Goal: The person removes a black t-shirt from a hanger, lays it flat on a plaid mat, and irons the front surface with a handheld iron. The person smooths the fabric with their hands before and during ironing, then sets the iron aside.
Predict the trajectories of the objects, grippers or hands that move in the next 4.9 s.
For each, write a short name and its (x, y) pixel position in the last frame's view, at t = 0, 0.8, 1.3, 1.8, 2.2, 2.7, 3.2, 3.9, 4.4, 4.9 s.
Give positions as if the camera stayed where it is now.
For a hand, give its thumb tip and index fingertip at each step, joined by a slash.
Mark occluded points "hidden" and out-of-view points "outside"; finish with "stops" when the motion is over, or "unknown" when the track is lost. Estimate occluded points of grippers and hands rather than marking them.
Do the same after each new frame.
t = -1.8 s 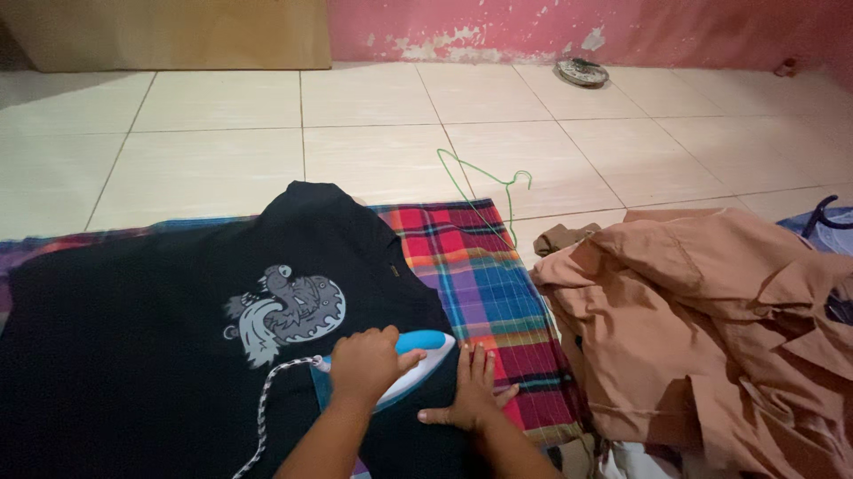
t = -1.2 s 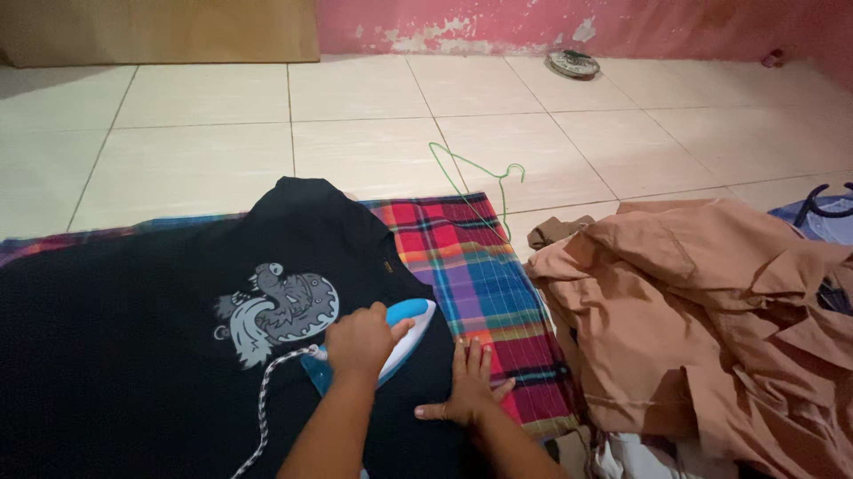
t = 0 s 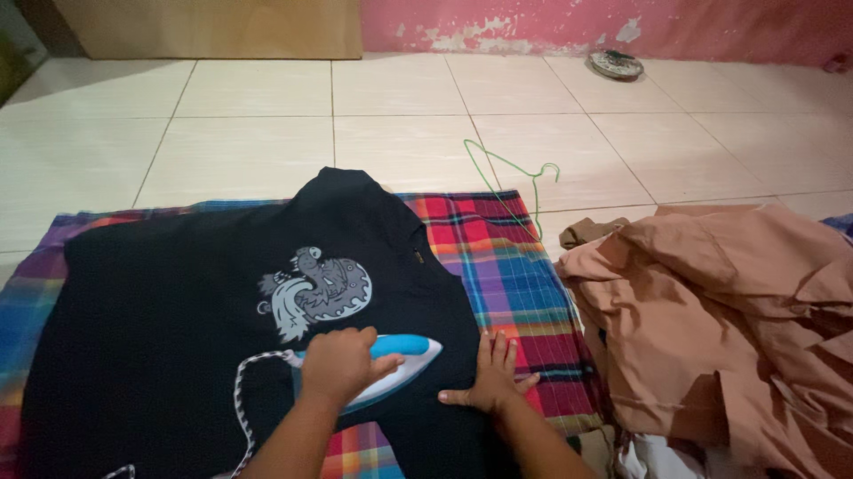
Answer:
blue and white iron: (365, 371) (303, 387) (266, 415) (219, 401) (198, 411) (176, 406) (218, 418) (285, 402) (174, 434) (162, 449)
left hand: (404, 364)/(367, 360) (336, 367)/(298, 378) (292, 412)/(256, 409) (242, 379)/(202, 400) (217, 391)/(179, 403) (202, 375)/(156, 399) (249, 401)/(213, 402) (316, 375)/(278, 390) (202, 392)/(159, 418) (192, 415)/(147, 427)
right hand: (438, 402)/(490, 332) (441, 401)/(492, 333) (393, 390)/(428, 326) (363, 406)/(393, 351) (359, 411)/(391, 349) (358, 414)/(392, 351) (357, 414)/(393, 348) (365, 414)/(396, 354) (364, 411)/(395, 349) (350, 409)/(393, 346)

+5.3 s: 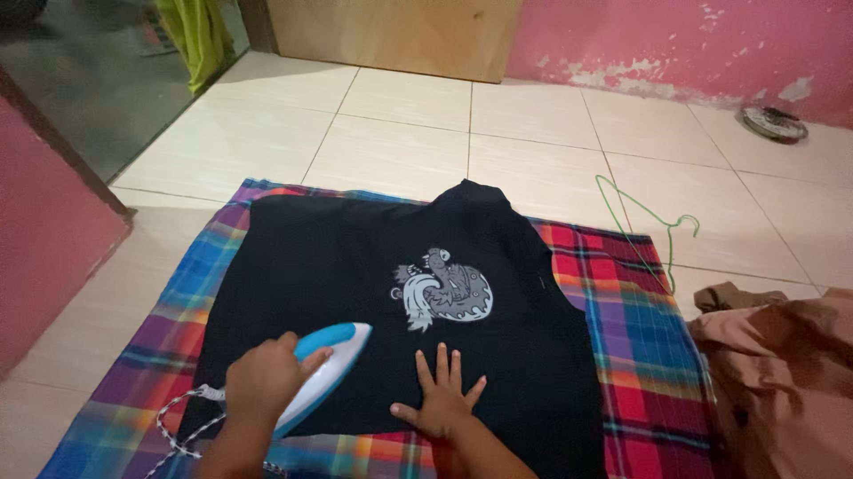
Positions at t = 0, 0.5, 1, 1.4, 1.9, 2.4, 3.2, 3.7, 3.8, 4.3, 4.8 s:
blue and white iron: (305, 378) (296, 379) (295, 363) (330, 391) (287, 393) (246, 416) (238, 405) (242, 385) (243, 380) (261, 386) (287, 370)
left hand: (328, 351)/(291, 360) (321, 353)/(285, 358) (321, 334)/(286, 347) (361, 369)/(326, 372) (312, 366)/(275, 380) (272, 388)/(233, 395) (264, 370)/(226, 384) (265, 349)/(225, 366) (264, 342)/(225, 363) (286, 358)/(248, 367) (311, 346)/(275, 348)
right hand: (388, 412)/(419, 356) (386, 427)/(419, 357) (386, 425)/(418, 358) (385, 427)/(417, 356) (385, 424)/(420, 354) (386, 425)/(421, 356) (375, 418)/(413, 350) (344, 419)/(378, 352) stops

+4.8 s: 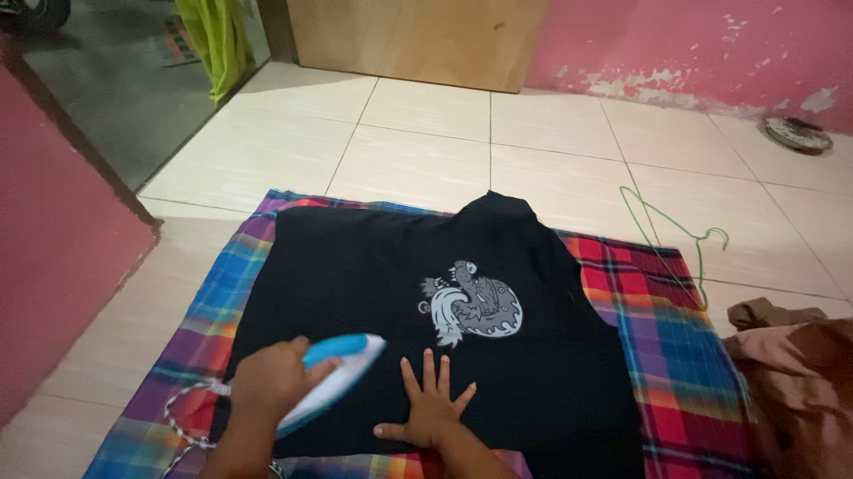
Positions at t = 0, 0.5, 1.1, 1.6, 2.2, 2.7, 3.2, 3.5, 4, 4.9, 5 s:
blue and white iron: (313, 385) (319, 368) (348, 356) (361, 358) (363, 392) (405, 397) (461, 393) (418, 391) (367, 392) (451, 395) (467, 400)
left hand: (337, 360)/(301, 362) (348, 338)/(314, 350) (375, 328)/(342, 342) (390, 334)/(355, 343) (391, 381)/(355, 375) (439, 388)/(407, 382) (497, 381)/(458, 376) (446, 376)/(410, 379) (393, 372)/(356, 385) (486, 382)/(448, 378) (499, 388)/(462, 382)
right hand: (373, 435)/(404, 365) (394, 437)/(423, 364) (407, 433)/(438, 360) (408, 433)/(438, 360) (430, 437)/(457, 365) (462, 446)/(494, 373) (489, 443)/(530, 382) (490, 442)/(528, 381) (490, 440)/(529, 380) (500, 440)/(535, 381) (507, 442)/(544, 385)

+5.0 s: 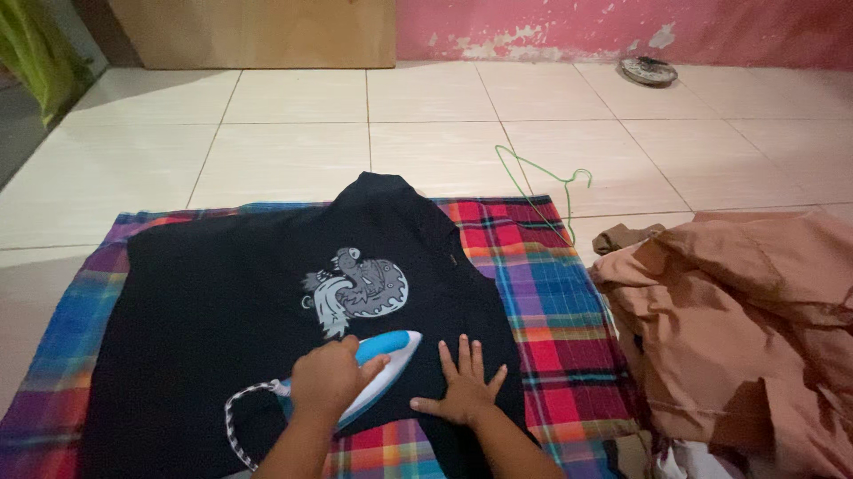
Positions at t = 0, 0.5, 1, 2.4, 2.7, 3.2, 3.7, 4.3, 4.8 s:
blue and white iron: (357, 381) (388, 358) (412, 366) (367, 382) (345, 393) (304, 404) (278, 419) (230, 435) (191, 448)
left hand: (386, 361)/(352, 364) (417, 339)/(384, 347) (442, 360)/(407, 355) (397, 364)/(362, 374) (378, 369)/(343, 381) (331, 374)/(295, 390) (305, 399)/(270, 414) (254, 405)/(215, 423) (215, 412)/(175, 437)
right hand: (411, 409)/(445, 346) (454, 405)/(492, 342) (465, 403)/(507, 340) (468, 399)/(512, 343) (424, 390)/(446, 330) (390, 407)/(410, 363) (389, 405)/(409, 359) (391, 404)/(410, 359) (360, 404)/(390, 359)

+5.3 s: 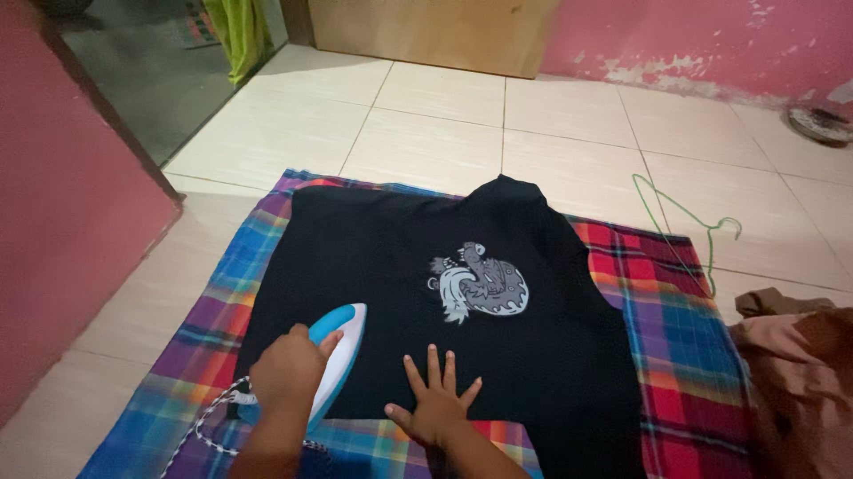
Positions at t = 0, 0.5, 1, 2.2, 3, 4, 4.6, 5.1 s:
blue and white iron: (315, 365) (284, 386) (245, 400) (250, 370) (257, 362) (267, 359) (279, 378) (330, 381)
left hand: (338, 335)/(305, 352) (310, 348)/(274, 366) (269, 364)/(234, 387) (269, 334)/(234, 349) (275, 327)/(240, 346) (286, 324)/(254, 345) (307, 351)/(274, 351) (359, 373)/(329, 357)
right hand: (381, 408)/(405, 362) (380, 413)/(406, 366) (377, 415)/(404, 364) (361, 414)/(395, 346) (359, 413)/(393, 347) (357, 415)/(393, 347) (377, 423)/(402, 350) (415, 420)/(445, 359)

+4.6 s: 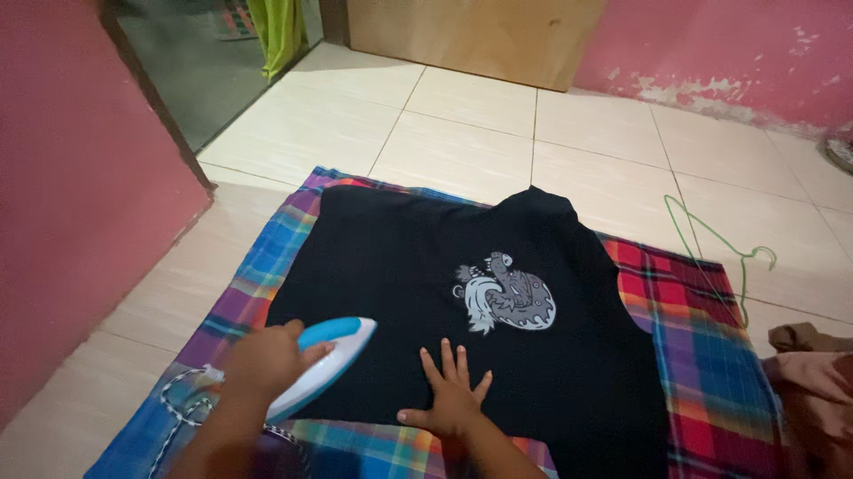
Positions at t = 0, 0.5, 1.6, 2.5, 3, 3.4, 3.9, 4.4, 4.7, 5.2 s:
blue and white iron: (303, 370) (353, 377) (358, 383) (465, 385) (462, 384) (451, 370) (533, 381) (540, 384) (542, 377) (552, 372)
black t-shirt with dragon print: (446, 305) (446, 305) (446, 305) (430, 296) (434, 298) (425, 297) stops
left hand: (332, 346)/(298, 342) (382, 372)/(352, 353) (388, 371)/(354, 366) (500, 383)/(466, 372) (496, 379)/(460, 371) (480, 353)/(443, 355) (570, 378)/(527, 365) (577, 389)/(538, 368) (577, 377)/(538, 364) (586, 371)/(548, 357)
right hand: (395, 423)/(422, 352) (432, 424)/(465, 365) (477, 429)/(508, 377) (609, 413)/(629, 400) (595, 345)/(593, 343) (604, 356)/(608, 348) (608, 411)/(615, 420) (617, 415)/(624, 424) (612, 418)/(626, 427) (613, 423)/(627, 433)

